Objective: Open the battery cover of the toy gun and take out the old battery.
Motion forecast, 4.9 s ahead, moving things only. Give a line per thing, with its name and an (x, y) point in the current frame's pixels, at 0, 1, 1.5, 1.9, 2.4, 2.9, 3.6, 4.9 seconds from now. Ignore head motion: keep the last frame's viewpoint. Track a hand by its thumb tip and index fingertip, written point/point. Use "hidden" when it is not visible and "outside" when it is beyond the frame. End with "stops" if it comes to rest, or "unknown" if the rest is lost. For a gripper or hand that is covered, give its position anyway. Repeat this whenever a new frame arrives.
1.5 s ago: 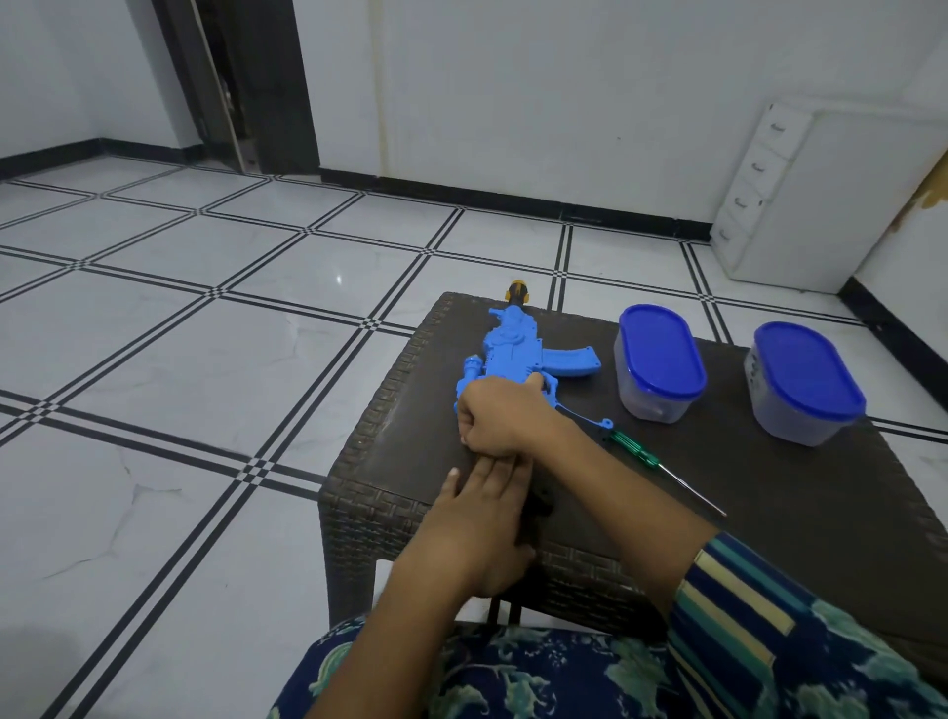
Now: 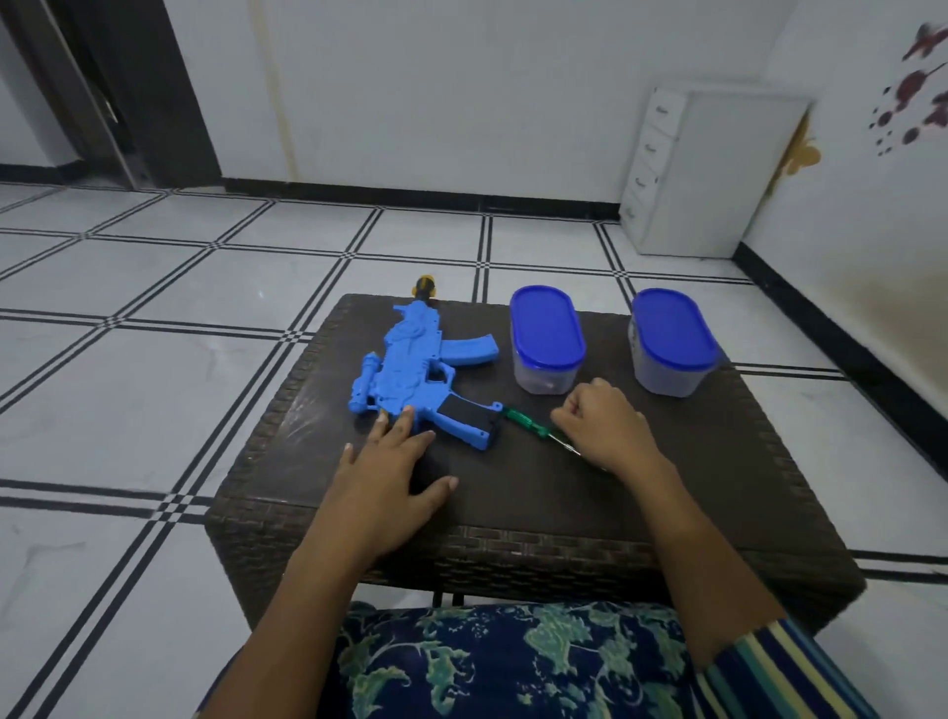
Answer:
green-handled screwdriver: (542, 431) (542, 431) (542, 431) (542, 431) (542, 431) (542, 431) (542, 431) (504, 360)
black battery cover: (465, 411) (469, 429) (487, 432) (476, 428) (487, 415) (499, 398) (608, 405) (605, 414)
left hand: (454, 473)/(434, 419) (496, 443)/(450, 401) (476, 418)/(468, 437) (496, 443)/(477, 424) (487, 442)/(476, 436) (460, 385)/(469, 378) (462, 439)/(473, 395) (489, 447)/(470, 385)
right hand: (554, 410)/(564, 425) (501, 440)/(485, 409) (496, 435)/(483, 402) (495, 434)/(482, 406) (497, 444)/(480, 416) (472, 426)/(487, 366) (598, 404)/(615, 397) (488, 358)/(495, 358)

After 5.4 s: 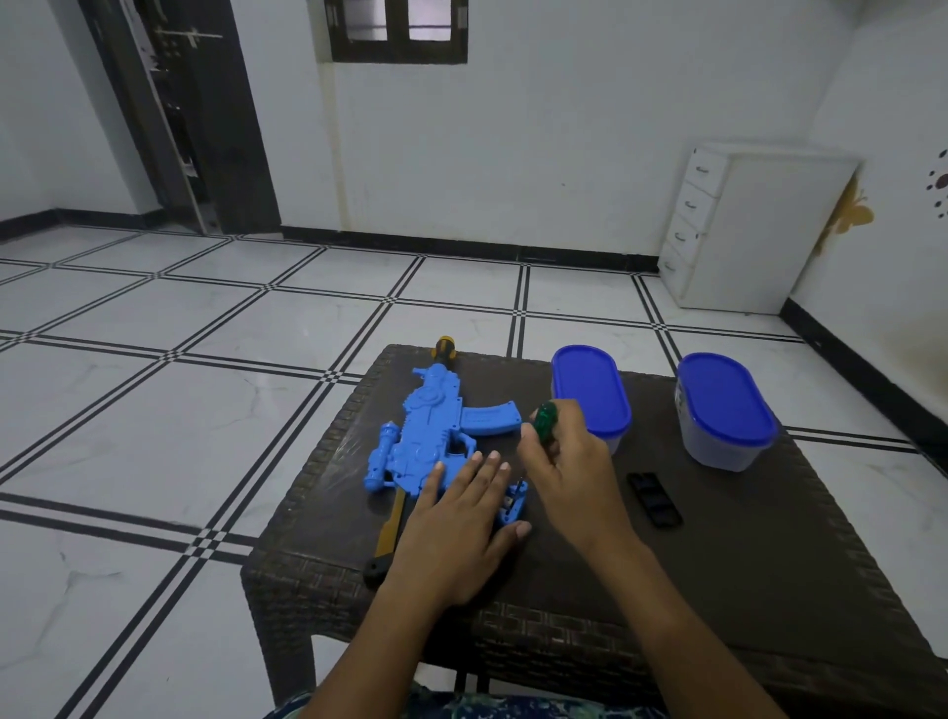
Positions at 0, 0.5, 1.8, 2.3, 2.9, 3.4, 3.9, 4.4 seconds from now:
green-handled screwdriver: (542, 427) (540, 448) (553, 477) (594, 466) (555, 442) (519, 448) (534, 442) (581, 458)
white battery: hidden hidden (514, 470) (565, 492) stops
right hand: (523, 424)/(529, 426) (512, 448)/(522, 464) (525, 468)/(537, 478) (586, 423)/(570, 451) (531, 425)/(540, 464) (494, 439)/(507, 467) (510, 432)/(516, 466) (580, 414)/(566, 445)

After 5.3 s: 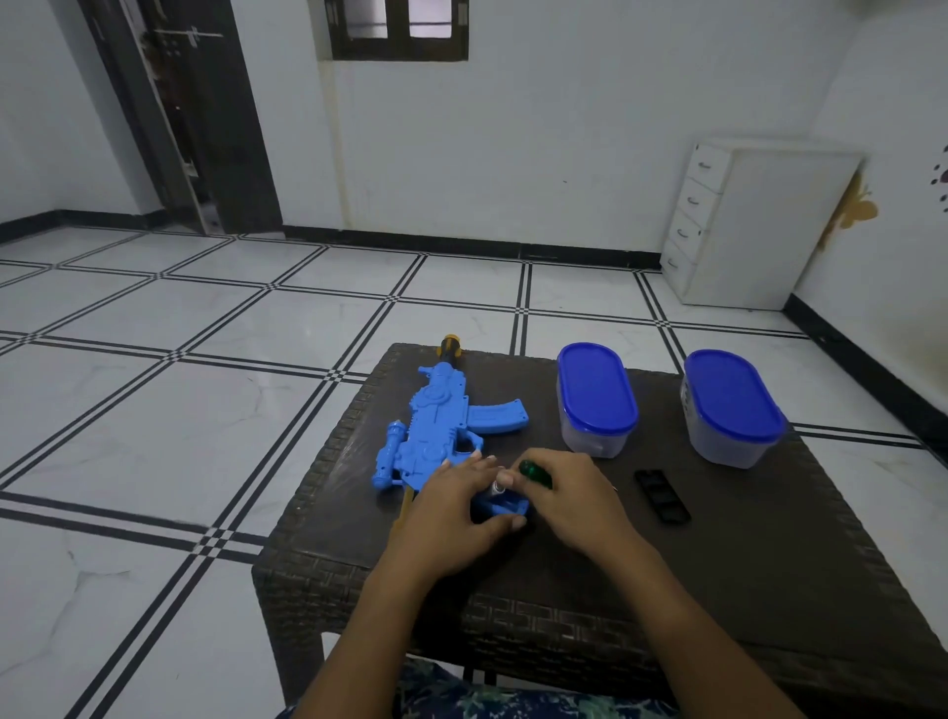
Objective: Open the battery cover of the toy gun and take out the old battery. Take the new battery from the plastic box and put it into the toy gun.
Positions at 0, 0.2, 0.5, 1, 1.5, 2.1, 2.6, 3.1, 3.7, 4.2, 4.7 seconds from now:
blue toy gun: (434, 426) (434, 426) (434, 426) (434, 426) (434, 430) (476, 389) (488, 381) (443, 384) (490, 374) (451, 371) (446, 419)
green-handled screwdriver: (538, 474) (530, 473) (540, 476) (608, 476) (554, 473) (522, 476) (492, 480) (480, 476) (497, 475) (481, 502) (485, 502)
white battery: (498, 486) (494, 483) (523, 484) (568, 484) (650, 473) stops
left hand: (523, 515)/(512, 453) (508, 489)/(506, 456) (517, 505)/(515, 457) (531, 525)/(498, 443) (463, 500)/(412, 451) (406, 477)/(406, 409) (416, 469)/(417, 408) (425, 463)/(363, 382) (437, 464)/(400, 382) (424, 452)/(371, 382) (421, 474)/(375, 427)
right hand: (499, 471)/(511, 481) (490, 464)/(511, 487) (496, 496)/(509, 497) (578, 492)/(590, 473) (527, 468)/(549, 479) (477, 471)/(511, 489) (440, 503)/(488, 487) (446, 489)/(474, 485) (452, 482)/(485, 457) (446, 496)/(453, 451) (447, 504)/(463, 484)

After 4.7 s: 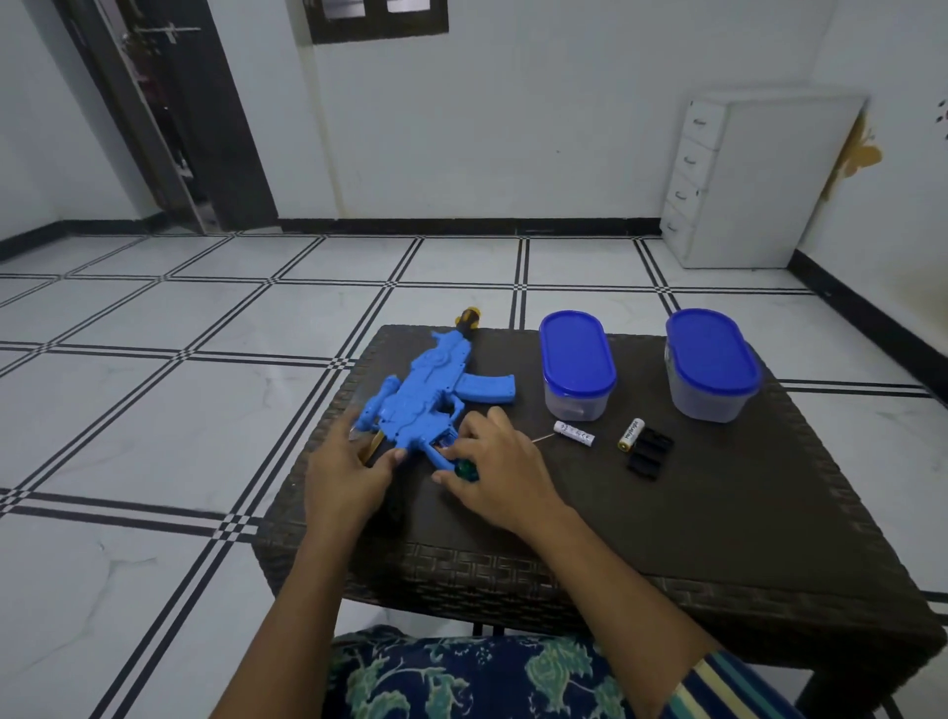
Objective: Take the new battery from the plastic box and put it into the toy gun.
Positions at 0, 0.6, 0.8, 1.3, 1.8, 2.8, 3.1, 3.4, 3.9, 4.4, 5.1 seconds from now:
green-handled screwdriver: (468, 468) (476, 473) (477, 471) (476, 476) (473, 477) (478, 450) (542, 454) (557, 437) (582, 455) (627, 478) (627, 478)
red battery: hidden (449, 454) (447, 456) hidden hidden (454, 438) (527, 450) (528, 449) (537, 455) (547, 462) (547, 462)
blue oval lid: (713, 350) (713, 350) (713, 350) (713, 350) (713, 350) (713, 350) (713, 350) (713, 350) (713, 350) (723, 349) (731, 320)
left hand: (406, 447)/(360, 405) (399, 445)/(367, 405) (401, 452)/(394, 410) (443, 441)/(446, 464) (439, 451)/(450, 466) (416, 447)/(456, 435) (462, 455)/(465, 425) (477, 453)/(467, 421) (549, 456)/(546, 456) (719, 391)/(714, 368) (723, 347)/(699, 344)
right hand: (431, 472)/(447, 453) (436, 483)/(440, 445) (435, 492)/(458, 465) (483, 481)/(473, 476) (457, 481)/(475, 478) (441, 441)/(459, 440) (518, 457)/(549, 444) (527, 447)/(554, 439) (589, 450)/(608, 433) (690, 418)/(738, 387) (681, 419)/(739, 379)

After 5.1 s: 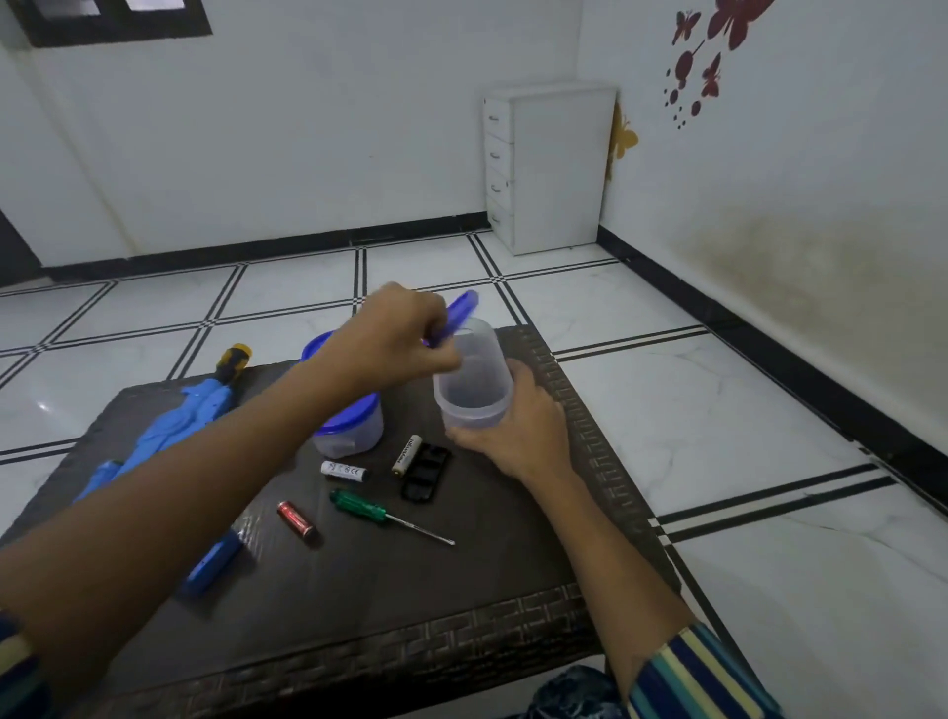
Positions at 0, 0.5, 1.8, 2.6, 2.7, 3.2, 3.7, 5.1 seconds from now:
white battery: (342, 470) (342, 470) (327, 467) (425, 364) (458, 366) (455, 388) (452, 410) hidden
white battery: (406, 455) (406, 455) (337, 460) (429, 359) (464, 361) (471, 386) (478, 411) hidden
red battery: (296, 519) (296, 519) (135, 450) (267, 366) (347, 349) hidden hidden hidden
blue oval lid: (455, 316) (312, 367) (294, 368) (294, 368) (294, 368) (294, 368) (320, 356) (464, 373)
left hand: (451, 347)/(430, 348) (258, 397)/(259, 397) (164, 465)/(164, 466) (286, 382)/(281, 385) (360, 359)/(354, 365) (454, 381)/(446, 378) (383, 407)/(323, 354) (446, 372)/(435, 419)
right hand: (445, 428)/(501, 369) (442, 444)/(508, 362) (323, 463)/(338, 453) (422, 361)/(433, 344) (460, 360)/(474, 344) (473, 379)/(483, 375) (485, 363)/(490, 372) (511, 369)/(513, 404)

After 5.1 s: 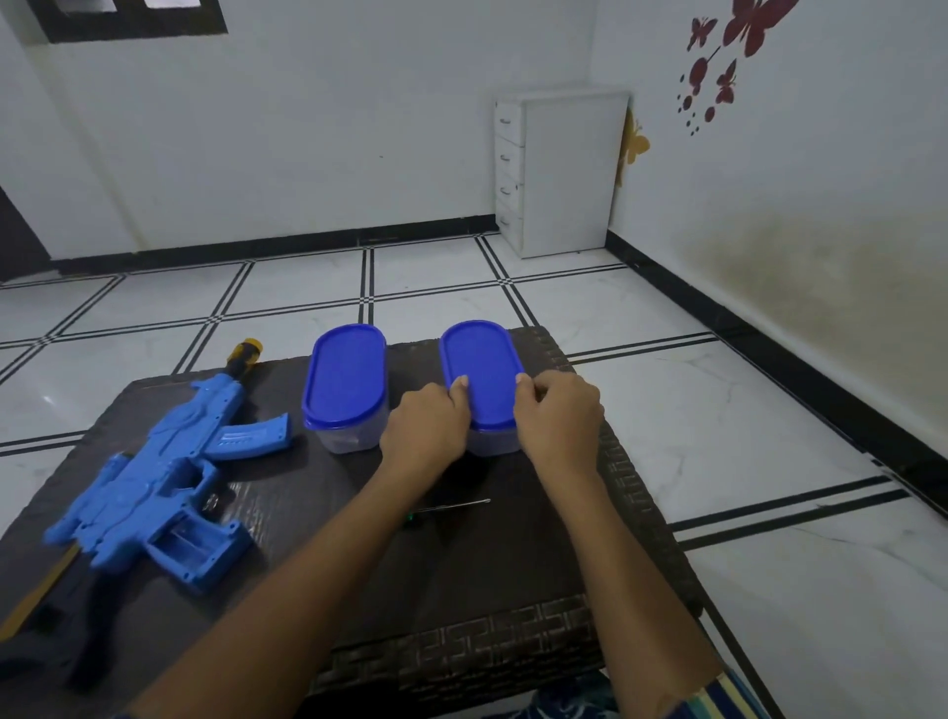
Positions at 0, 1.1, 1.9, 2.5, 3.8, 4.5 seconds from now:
blue oval lid: (483, 372) (463, 360) stops
blue oval lid: (345, 375) (345, 375) (355, 389) (330, 377) (368, 307) (484, 354)
left hand: (463, 371)/(450, 418) (409, 302)/(392, 311) (364, 316)/(345, 332) (314, 283)/(311, 321) (325, 284)/(336, 302) (343, 420)/(358, 415)
right hand: (529, 369)/(530, 404) (532, 362)/(530, 389) (311, 453)/(374, 380) (311, 448)/(354, 407) (431, 316)/(420, 329) (469, 403)/(477, 391)

